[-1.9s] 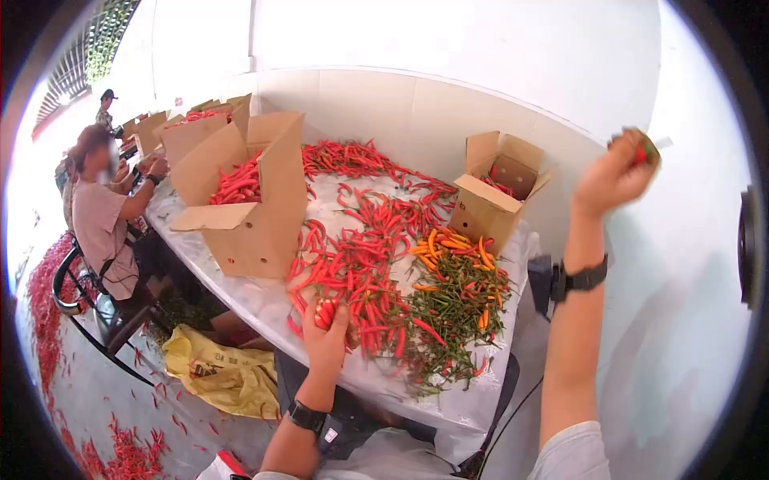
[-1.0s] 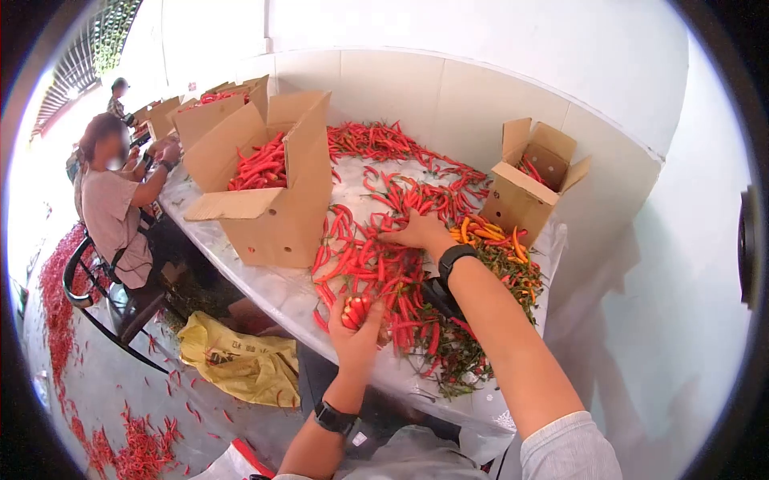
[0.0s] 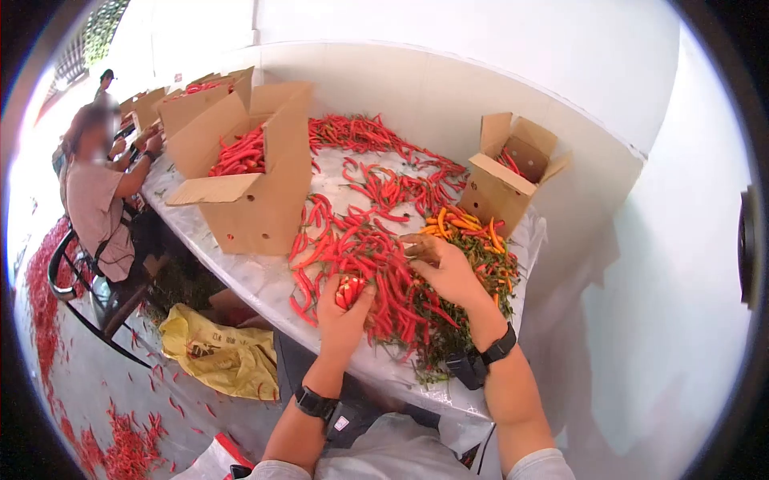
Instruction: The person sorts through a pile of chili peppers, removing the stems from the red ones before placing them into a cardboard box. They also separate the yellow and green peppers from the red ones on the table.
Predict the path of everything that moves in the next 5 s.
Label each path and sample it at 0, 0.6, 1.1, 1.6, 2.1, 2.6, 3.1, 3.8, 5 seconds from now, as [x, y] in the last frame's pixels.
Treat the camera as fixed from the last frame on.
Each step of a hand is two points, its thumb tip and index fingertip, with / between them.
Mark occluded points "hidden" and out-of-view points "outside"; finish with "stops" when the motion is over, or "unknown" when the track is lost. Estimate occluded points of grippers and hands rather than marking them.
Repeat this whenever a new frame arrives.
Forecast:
bunch of destemmed red chilies: [348, 292] [342, 290] [343, 290] [342, 290] [344, 291] [342, 290] [334, 290] [347, 294] [252, 249]
green chili: hidden [449, 279] [452, 313] [452, 313] hidden hidden hidden hidden hidden
long red chili: hidden hidden hidden hidden hidden [440, 253] [439, 257] [421, 261] hidden
left hand: [370, 286]/[361, 283] [361, 286]/[355, 278] [363, 285]/[356, 278] [363, 286]/[356, 279] [364, 286]/[357, 280] [363, 287]/[356, 277] [351, 283]/[343, 278] [376, 295]/[360, 283] [267, 226]/[260, 239]
right hand: [412, 266]/[408, 241] [447, 246]/[440, 241] [434, 273]/[440, 268] [434, 286]/[431, 275] [425, 299]/[427, 290] [455, 240]/[444, 235] [463, 241]/[449, 236] [443, 247]/[432, 243] [439, 252]/[441, 243]

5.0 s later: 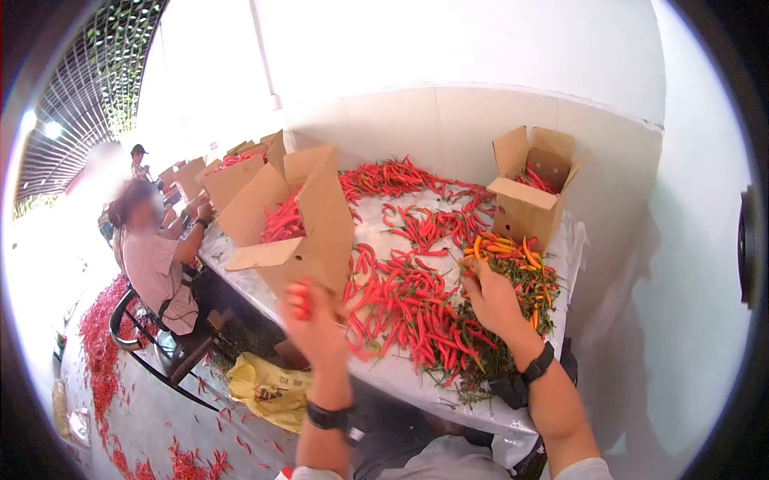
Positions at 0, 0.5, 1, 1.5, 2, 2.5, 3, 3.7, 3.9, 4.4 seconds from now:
pair of curved red chilies: hidden hidden hidden hidden hidden [454, 275] [457, 293] [453, 299] [455, 298] [452, 309]
left hand: [308, 282]/[304, 292] [277, 202]/[261, 190] [377, 259]/[366, 253] [408, 290]/[388, 270] [427, 283]/[420, 268] [421, 288]/[422, 266] [420, 293]/[411, 264] [436, 292]/[432, 280] [447, 301]/[447, 291] [438, 305]/[443, 293]
right hand: [466, 282]/[468, 273] [477, 273]/[480, 263] [472, 277]/[473, 273] [476, 274]/[474, 270] [460, 309]/[465, 297] [482, 272]/[488, 267] [472, 274]/[477, 270] [474, 264]/[468, 267] [473, 266]/[464, 270] [461, 280]/[453, 278]

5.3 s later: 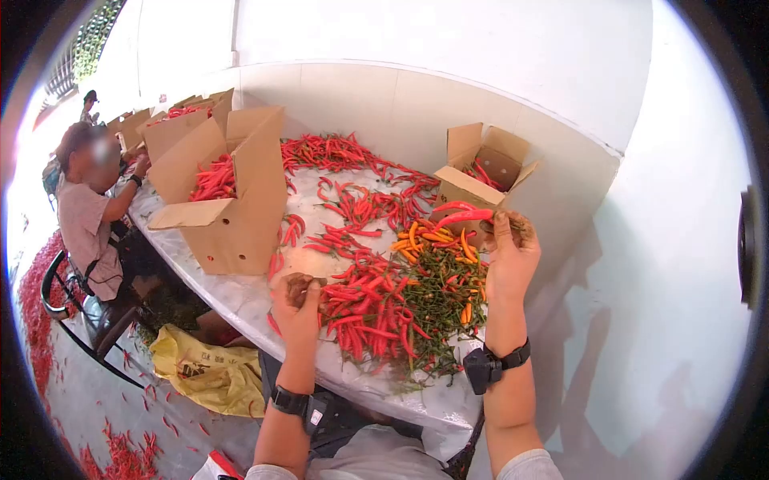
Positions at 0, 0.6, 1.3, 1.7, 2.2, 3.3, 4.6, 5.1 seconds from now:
pair of curved red chilies: [464, 214] [537, 142] hidden hidden hidden hidden hidden hidden
slender red chili: hidden hidden hidden [381, 285] [364, 294] [365, 296] hidden hidden
left hand: [314, 284]/[306, 278] [312, 284]/[304, 281] [305, 285]/[302, 283] [322, 287]/[326, 283] [367, 300]/[361, 286] [368, 304]/[364, 287] [313, 292]/[302, 282] [311, 301]/[291, 299]
right hand: [503, 217]/[504, 214] [549, 158]/[555, 155] [370, 294]/[374, 281] [406, 267]/[405, 257] [378, 284]/[381, 281] [377, 288]/[380, 286] [447, 252]/[455, 245] [377, 314]/[370, 305]

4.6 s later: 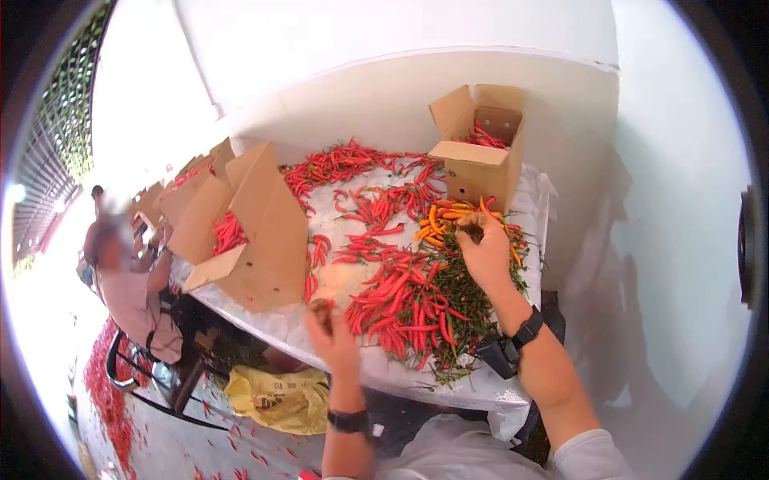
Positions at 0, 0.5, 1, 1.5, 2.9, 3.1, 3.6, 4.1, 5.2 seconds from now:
small bunch of red chilies: hidden hidden [418, 270] [391, 284] [378, 298] [346, 299] [332, 293] [354, 293] [382, 299]
left hand: [338, 306]/[326, 299] [346, 313]/[328, 315] [372, 276]/[373, 272] [384, 285]/[385, 283] [377, 290]/[379, 282] [336, 284]/[340, 276] [339, 286]/[344, 286] [369, 288]/[368, 283] [391, 304]/[393, 288]
right hand: [461, 230]/[466, 220] [407, 310]/[399, 303] [430, 245]/[433, 230] [399, 278]/[397, 269] [414, 254]/[414, 257] [447, 243]/[450, 230] [417, 296]/[414, 284] [402, 275]/[401, 274] [394, 272]/[409, 298]

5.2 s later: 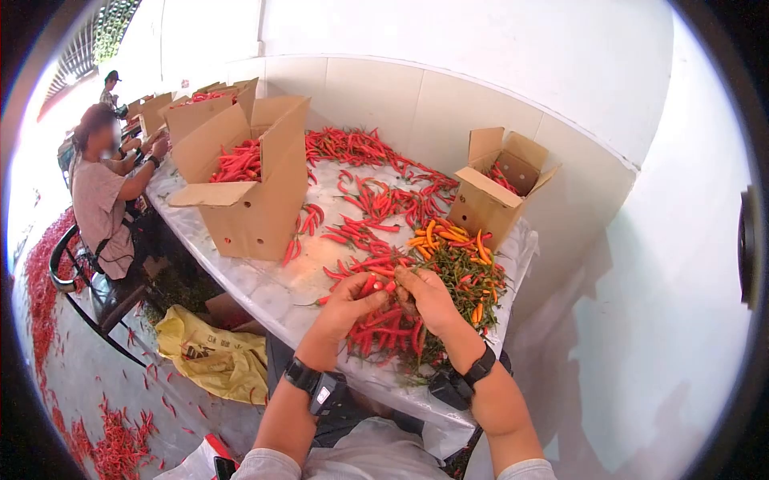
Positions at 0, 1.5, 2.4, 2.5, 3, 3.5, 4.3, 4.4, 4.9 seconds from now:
small bunch of red chilies: [375, 287] [369, 285] [347, 271] [333, 264] [322, 269] [323, 295] [219, 294] [254, 275] [377, 277]
left hand: [383, 294]/[387, 280] [389, 295]/[387, 277] [362, 272]/[361, 264] [348, 265]/[346, 258] [346, 263]/[345, 266] [345, 298]/[338, 289] [232, 284]/[226, 284] [269, 265]/[263, 262] [391, 279]/[382, 266]
right hand: [399, 265]/[403, 294] [400, 283]/[401, 275] [430, 261]/[436, 256] [430, 265]/[434, 256] [378, 305]/[381, 294] [367, 298]/[371, 284] [415, 259]/[418, 254] [413, 262]/[415, 259] [399, 266]/[404, 269]

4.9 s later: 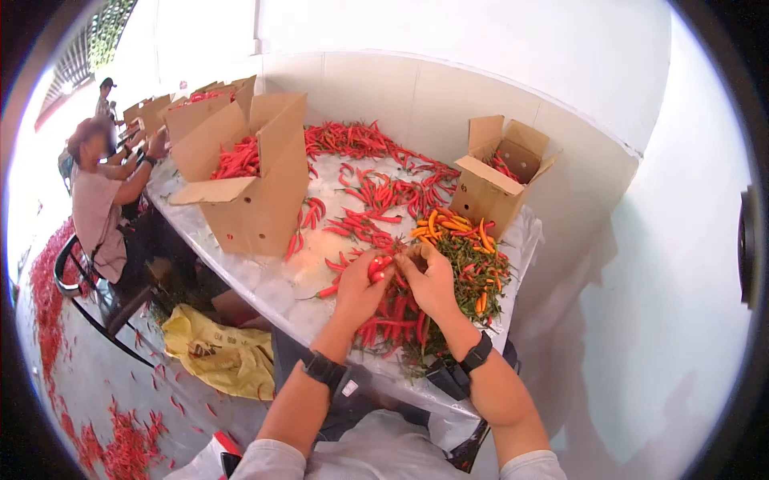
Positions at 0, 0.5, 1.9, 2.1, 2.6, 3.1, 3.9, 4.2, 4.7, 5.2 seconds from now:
small bunch of red chilies: [379, 268] [383, 272] [366, 282] [370, 286] [365, 284] [347, 273] [360, 282] [367, 285] stops
left hand: [393, 270]/[384, 257] [395, 276]/[389, 262] [383, 286]/[378, 274] [386, 290]/[383, 276] [381, 287]/[379, 275] [366, 271]/[358, 263] [387, 294]/[379, 272] [392, 296]/[382, 279] stops
right hand: [400, 256]/[406, 259] [404, 255]/[401, 261] [393, 276]/[401, 279] [392, 278]/[402, 281] [414, 252]/[410, 272] [407, 298]/[406, 287] [393, 274]/[396, 267] [393, 276]/[396, 270] [398, 264]/[400, 268] [407, 256]/[406, 265]

